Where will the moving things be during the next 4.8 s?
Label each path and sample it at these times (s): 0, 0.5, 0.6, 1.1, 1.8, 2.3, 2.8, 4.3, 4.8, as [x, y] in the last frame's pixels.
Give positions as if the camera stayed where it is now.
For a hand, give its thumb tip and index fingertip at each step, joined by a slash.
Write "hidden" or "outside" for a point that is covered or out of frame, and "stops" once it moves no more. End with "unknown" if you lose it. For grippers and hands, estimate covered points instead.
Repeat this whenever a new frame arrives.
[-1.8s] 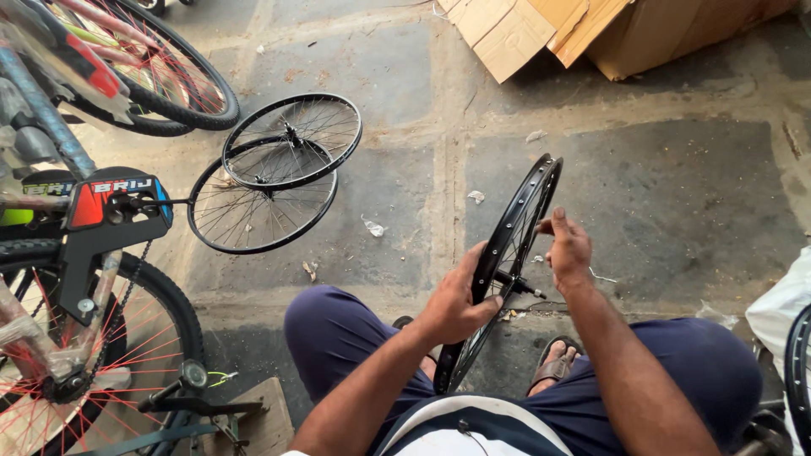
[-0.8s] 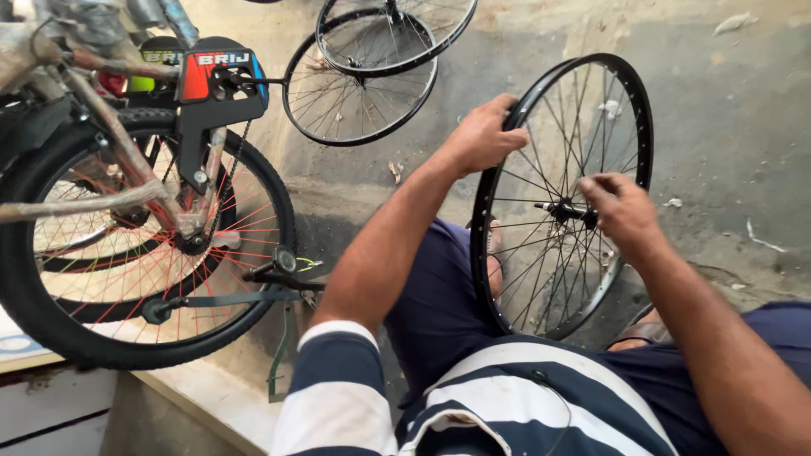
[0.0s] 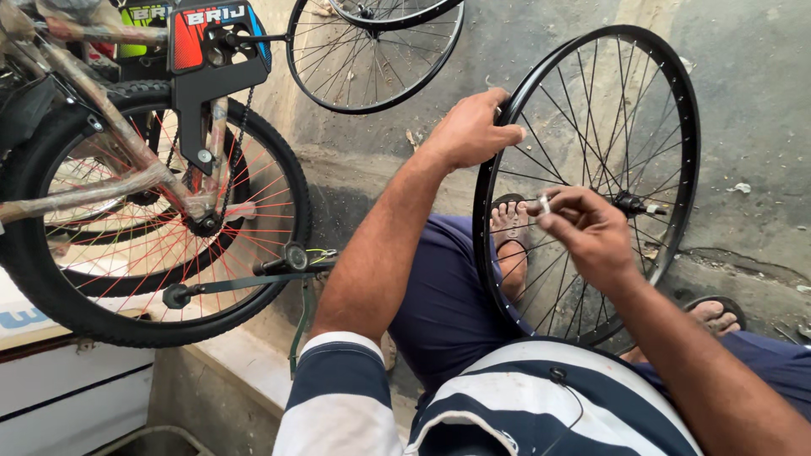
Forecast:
black spoked bicycle wheel: [596, 196] [600, 197] [599, 197] [601, 197] [609, 200] [608, 200] [609, 201] [616, 206] [618, 205]
small round silver spoke wrench: [541, 205] [538, 216] [539, 215] [523, 199] [523, 199] [521, 201] [520, 208] [517, 226] [518, 224]
left hand: [520, 132]/[500, 120] [525, 130]/[506, 118] [526, 130]/[508, 115] [531, 129]/[512, 111] [558, 103]/[531, 104] [558, 103]/[533, 106] [570, 84]/[549, 79] [559, 119]/[543, 72] [556, 126]/[544, 79]
right hand: [546, 219]/[548, 207] [526, 231]/[537, 215] [528, 230]/[538, 214] [522, 216]/[523, 198] [513, 216]/[519, 184] [513, 218]/[516, 189] [513, 223]/[513, 193] [518, 241]/[517, 221] [531, 237]/[527, 224]

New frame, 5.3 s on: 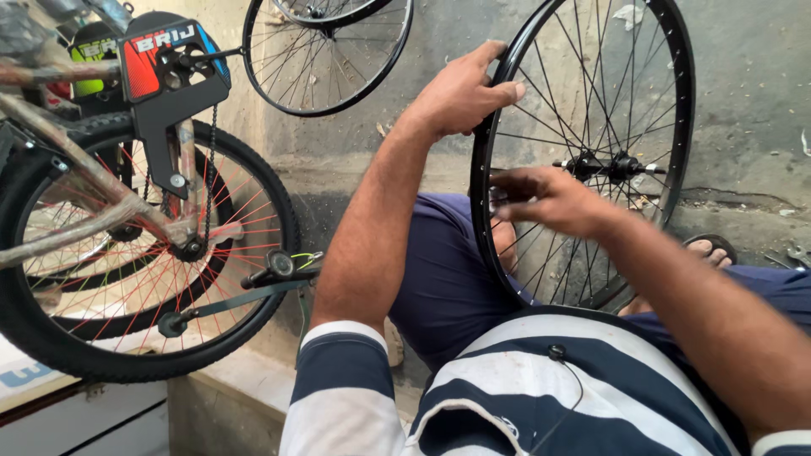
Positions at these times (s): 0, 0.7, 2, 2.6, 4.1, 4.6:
small round silver spoke wrench: [498, 198] [502, 218] [499, 191] hidden [498, 195] [498, 197]
left hand: [521, 89]/[500, 45] [517, 91]/[519, 33] [522, 82]/[510, 56] [534, 53]/[521, 25] [516, 100]/[515, 45] [518, 104]/[521, 46]
right hand: [496, 212]/[488, 185] [508, 236]/[511, 225] [494, 199]/[500, 173] [499, 203]/[492, 182] [496, 211]/[494, 194] [497, 212]/[497, 189]

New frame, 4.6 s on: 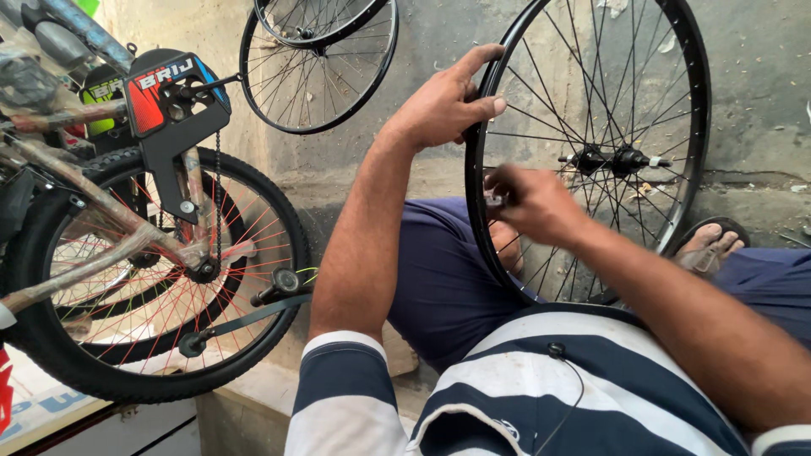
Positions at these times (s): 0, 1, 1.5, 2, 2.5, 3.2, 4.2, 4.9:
small round silver spoke wrench: [494, 198] [510, 189] [495, 197] [493, 202] [491, 199] [493, 201] [490, 197] [500, 220]
left hand: [503, 105]/[501, 47] [491, 153]/[492, 58] [509, 87]/[499, 47] [505, 92]/[495, 49] [504, 91]/[491, 46] [505, 92]/[491, 44] [499, 95]/[488, 52] [496, 91]/[490, 54]
right hand: [495, 213]/[493, 190] [514, 215]/[512, 199] [497, 207]/[493, 186] [498, 213]/[494, 185] [487, 218]/[488, 198] [494, 225]/[483, 184] [488, 207]/[482, 182] [464, 215]/[464, 193]

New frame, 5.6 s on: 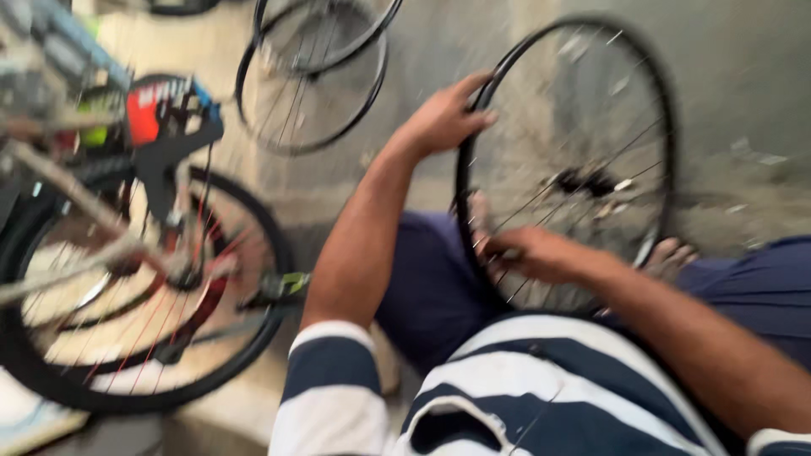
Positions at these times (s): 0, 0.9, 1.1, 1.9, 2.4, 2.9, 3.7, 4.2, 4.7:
small round silver spoke wrench: [487, 251] [480, 226] [478, 224] [475, 230] [476, 231] [475, 230] [470, 233] [474, 235] [477, 237]
left hand: [503, 117]/[497, 60] [495, 121]/[495, 68] [493, 125]/[492, 71] [489, 122]/[487, 82] [490, 123]/[489, 80] [487, 123]/[483, 81] [486, 124]/[486, 79] stops
right hand: [497, 267]/[481, 257] [481, 235]/[481, 218] [479, 240]/[474, 217] [473, 241]/[467, 215] [470, 236]/[469, 219] [477, 248]/[465, 222] [473, 235]/[467, 219] [479, 248]/[474, 228] [482, 252]/[468, 226]

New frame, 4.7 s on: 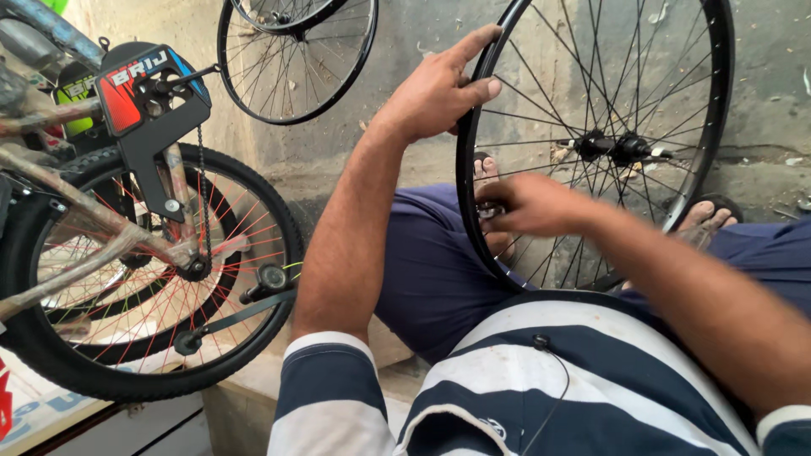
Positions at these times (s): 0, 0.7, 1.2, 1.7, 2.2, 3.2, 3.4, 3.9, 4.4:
small round silver spoke wrench: [487, 212] [480, 204] [479, 202] [488, 212] [504, 205] [481, 197] [483, 200] [483, 210] [482, 196]
left hand: [497, 88]/[496, 26] [488, 89]/[484, 29] [487, 84]/[484, 28] [492, 83]/[491, 37] [485, 110]/[493, 15] [487, 103]/[486, 29] stops
right hand: [492, 228]/[477, 199] [482, 214]/[470, 193] [486, 210]/[473, 189] [488, 221]/[481, 202] [507, 221]/[511, 209] [487, 214]/[485, 197] [489, 207]/[490, 184] [482, 217]/[476, 194] [489, 208]/[490, 195]

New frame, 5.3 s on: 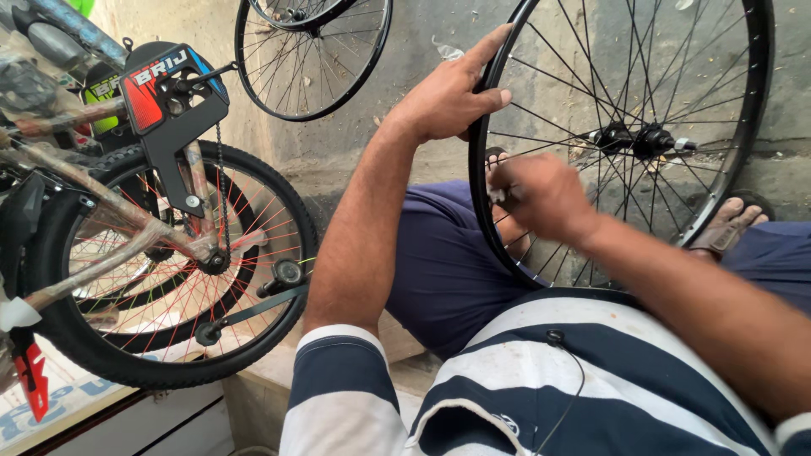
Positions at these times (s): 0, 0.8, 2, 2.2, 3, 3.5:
small round silver spoke wrench: [498, 194] [518, 174] [505, 203] [507, 224] stops
left hand: [504, 100]/[504, 25] [533, 87]/[537, 17] [518, 73]/outside [514, 94]/[524, 3] [514, 79]/[515, 11] [507, 89]/[508, 32]
right hand: [499, 203]/[501, 187] [519, 184]/[516, 165] [508, 204]/[497, 193] [511, 221]/[501, 211] [516, 220]/[502, 215] [523, 225]/[502, 220]

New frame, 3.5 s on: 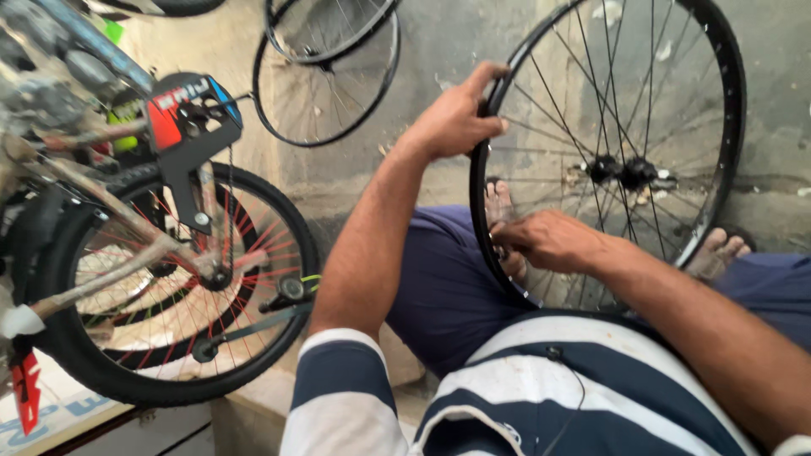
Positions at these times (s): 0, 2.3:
black spoked bicycle wheel: [613, 166] [594, 174]
small round silver spoke wrench: [499, 248] [523, 213]
left hand: [504, 122]/[506, 71] [522, 181]/[515, 153]
right hand: [520, 249]/[499, 244] [519, 230]/[520, 208]

